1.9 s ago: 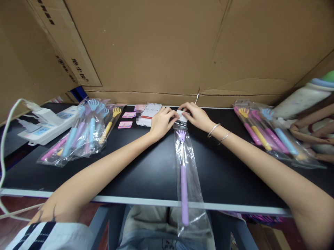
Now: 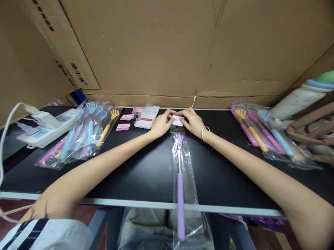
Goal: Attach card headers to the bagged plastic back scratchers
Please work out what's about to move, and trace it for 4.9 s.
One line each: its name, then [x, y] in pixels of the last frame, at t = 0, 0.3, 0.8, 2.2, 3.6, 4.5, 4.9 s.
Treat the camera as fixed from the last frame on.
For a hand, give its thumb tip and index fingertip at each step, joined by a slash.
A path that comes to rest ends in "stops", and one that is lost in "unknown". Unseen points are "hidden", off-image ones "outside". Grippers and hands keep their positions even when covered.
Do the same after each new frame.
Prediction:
purple back scratcher in clear bag: [181, 181] [180, 177] [180, 171] stops
left hand: [173, 119]/[176, 114] [175, 117]/[176, 111] [175, 116]/[174, 110] [173, 117]/[176, 113] [173, 118]/[174, 113] [173, 118]/[175, 113] [171, 110]/[176, 113]
right hand: [181, 119]/[175, 116] [182, 116]/[182, 112] [181, 115]/[185, 119] [181, 117]/[180, 117] stops

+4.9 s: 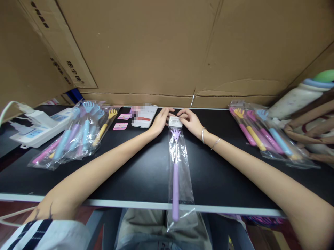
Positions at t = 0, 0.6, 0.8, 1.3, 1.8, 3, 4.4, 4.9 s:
left hand: [168, 109]/[174, 112] [171, 118]/[174, 113] [173, 117]/[174, 112] [174, 117]/[174, 113] [174, 117]/[174, 113] [174, 115]/[173, 118] [176, 120]/[176, 118] [175, 113]/[177, 117]
right hand: [179, 120]/[179, 116] [181, 116]/[178, 119] [177, 120]/[177, 118] [176, 119]/[177, 117] [177, 116]/[180, 119] [174, 119]/[177, 120] [179, 113]/[179, 115] [176, 116]/[177, 115]

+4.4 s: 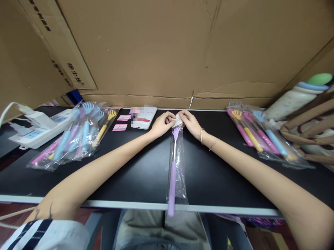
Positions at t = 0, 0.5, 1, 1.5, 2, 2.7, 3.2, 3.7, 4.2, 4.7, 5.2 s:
purple back scratcher in clear bag: [174, 167] [170, 170] [165, 169] [167, 167] [169, 166] [171, 166] [171, 165] [172, 163] [171, 164] stops
left hand: [175, 121]/[175, 119] [174, 114]/[176, 119] [172, 119]/[173, 116] [171, 119]/[173, 116] [171, 118]/[173, 115] [166, 114]/[171, 114] [166, 115]/[171, 114] [167, 114]/[169, 116] [166, 115]/[167, 116] stops

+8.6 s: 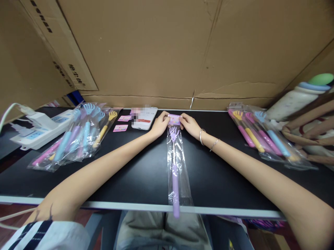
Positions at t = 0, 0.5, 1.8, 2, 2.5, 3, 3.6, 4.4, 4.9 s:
purple back scratcher in clear bag: [175, 169] [175, 168] [175, 169] [175, 169] [175, 169] [175, 169] [177, 174] [178, 179] [178, 179]
pink header card with white back: [174, 120] [174, 120] [174, 120] [174, 120] [174, 120] [175, 120] [175, 123] [174, 127] [174, 127]
left hand: [169, 118]/[170, 118] [169, 118]/[170, 118] [168, 118]/[170, 118] [168, 118]/[170, 118] [168, 118]/[170, 118] [169, 118]/[170, 118] [170, 120]/[171, 123] [169, 123]/[167, 125] [170, 123]/[167, 125]

